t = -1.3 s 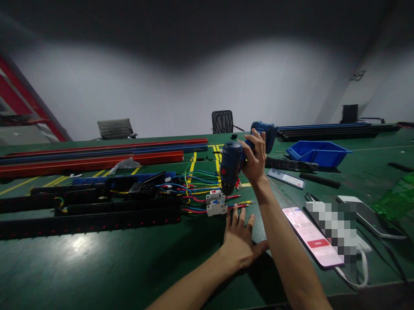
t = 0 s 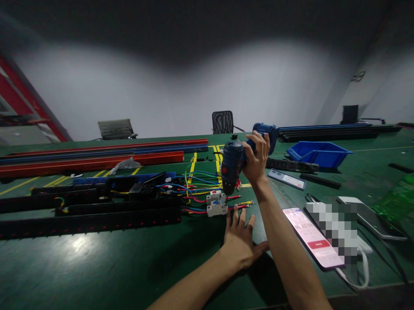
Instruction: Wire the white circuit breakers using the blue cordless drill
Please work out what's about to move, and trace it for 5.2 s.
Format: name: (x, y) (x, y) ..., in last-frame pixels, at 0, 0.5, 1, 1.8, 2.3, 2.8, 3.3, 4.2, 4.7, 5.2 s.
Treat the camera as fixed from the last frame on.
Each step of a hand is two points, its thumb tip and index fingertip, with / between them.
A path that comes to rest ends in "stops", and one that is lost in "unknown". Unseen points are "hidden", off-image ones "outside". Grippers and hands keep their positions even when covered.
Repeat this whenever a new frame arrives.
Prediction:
blue cordless drill: (242, 155) (242, 155) (248, 155) (270, 149) (273, 158) (265, 165) stops
right hand: (244, 151)/(238, 144) (243, 150)/(238, 143) (247, 150)/(244, 141) (266, 146)/(277, 138) (265, 155)/(278, 150) (253, 162)/(271, 158) (263, 173)/(274, 162) (237, 212)/(231, 208) (238, 211)/(237, 211) (239, 211)/(237, 211)

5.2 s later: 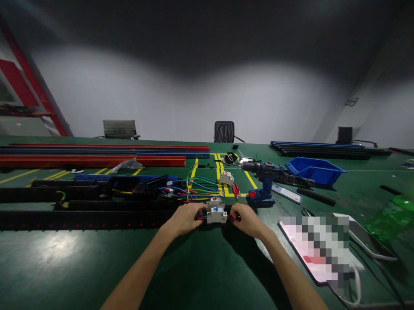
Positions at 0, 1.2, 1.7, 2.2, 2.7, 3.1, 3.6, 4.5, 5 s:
blue socket strip with wires: (125, 178) (128, 177) (126, 175) (122, 167) (116, 179) (128, 180) (131, 182) (112, 162) (44, 198)
left hand: (201, 220)/(210, 207) (172, 180)/(173, 175) (172, 173)/(171, 171) (155, 161)/(155, 157) (130, 188)/(127, 182) (136, 194)/(134, 189) (121, 192)/(119, 187) (133, 190)/(121, 177) (121, 223)/(84, 215)
right hand: (238, 220)/(236, 219) (234, 209)/(233, 211) (236, 207)/(236, 209) (234, 204)/(236, 207) (223, 206)/(229, 220) (165, 170)/(168, 174) (149, 208)/(151, 206) (161, 245)/(161, 224) (181, 241)/(174, 235)

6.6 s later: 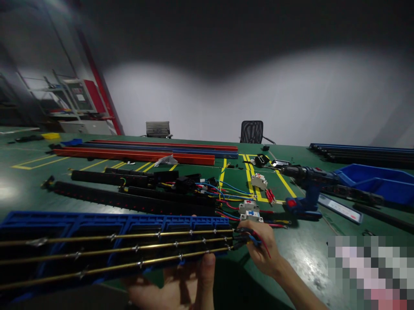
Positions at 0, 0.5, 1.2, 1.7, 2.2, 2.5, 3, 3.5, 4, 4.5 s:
blue socket strip with wires: (103, 250) (104, 246) (108, 231) (131, 228) (138, 223) (143, 216) (137, 226) (137, 226) (137, 224) (143, 216)
right hand: (247, 235)/(240, 237) (240, 238)/(234, 238) (233, 244)/(224, 234) (224, 245)/(225, 246) (226, 239)/(225, 230) (229, 234)/(231, 232) (231, 242)/(228, 232) (233, 244)/(228, 229) (254, 253)/(241, 235) (251, 235)/(240, 226)

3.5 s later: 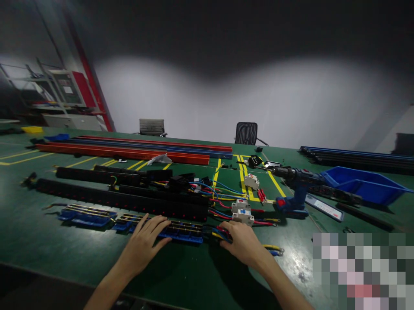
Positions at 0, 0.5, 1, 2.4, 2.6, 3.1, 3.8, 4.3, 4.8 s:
blue socket strip with wires: (128, 224) (127, 223) (133, 215) (135, 214) stops
left hand: (169, 238)/(171, 221) (169, 234)/(173, 220) (170, 221)/(174, 212) (175, 205)/(171, 211) (176, 203)/(172, 209) (177, 204)/(172, 209) (158, 215)/(158, 205) (182, 221)/(188, 211) (195, 219)/(200, 217)
right hand: (224, 241)/(219, 227) (244, 249)/(232, 232) (242, 232)/(231, 224) (240, 225)/(233, 219) (240, 224)/(232, 219) (241, 224)/(232, 218) (239, 224)/(233, 222) (229, 235)/(224, 235) (229, 237)/(226, 238)

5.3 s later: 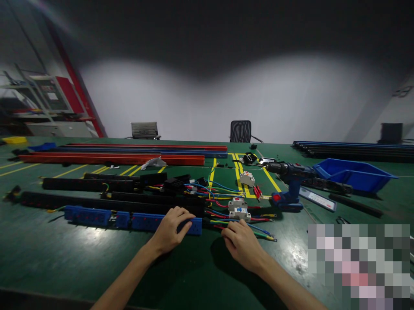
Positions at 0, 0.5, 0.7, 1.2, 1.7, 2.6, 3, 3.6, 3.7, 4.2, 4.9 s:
white circuit breaker with orange switch: (247, 181) (247, 181) (247, 181) (247, 181) (247, 181) (248, 180) (248, 180) (254, 189) (255, 206) (241, 231) (238, 235)
left hand: (190, 222)/(196, 217) (183, 221)/(187, 208) (160, 216)/(161, 202) (142, 208)/(143, 197) (180, 216)/(184, 203) (227, 229)/(230, 229) (227, 231)/(230, 229) (226, 230)/(228, 228) stops
right hand: (227, 236)/(224, 238) (231, 232)/(226, 232) (241, 225)/(238, 223) (271, 216)/(270, 218) (268, 212)/(266, 212) (252, 185)/(254, 182) (252, 185)/(253, 182) (261, 186)/(262, 182) (261, 196)/(262, 191) (248, 228)/(244, 218) (246, 242)/(235, 228)

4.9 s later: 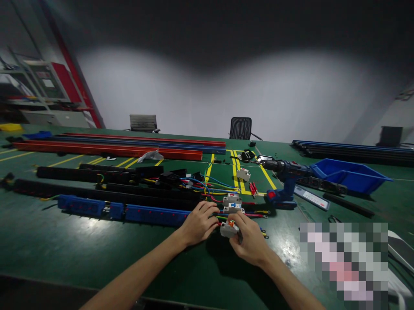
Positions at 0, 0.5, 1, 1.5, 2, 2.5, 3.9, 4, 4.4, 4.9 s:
left hand: (218, 223)/(219, 222) (218, 224)/(219, 221) (218, 224)/(219, 222) (218, 223)/(218, 222) (218, 222)/(219, 221) (219, 222)/(218, 223) (217, 224)/(222, 218) (214, 221)/(221, 221) (212, 223)/(216, 229) (220, 249)/(216, 246)
right hand: (238, 236)/(227, 222) (237, 230)/(234, 226) (237, 228)/(234, 225) (232, 227)/(229, 221) (235, 224)/(231, 219) (236, 223)/(233, 218) (237, 218)/(235, 209) (239, 216)/(236, 208) (241, 214)/(238, 208) (257, 198)/(255, 194)

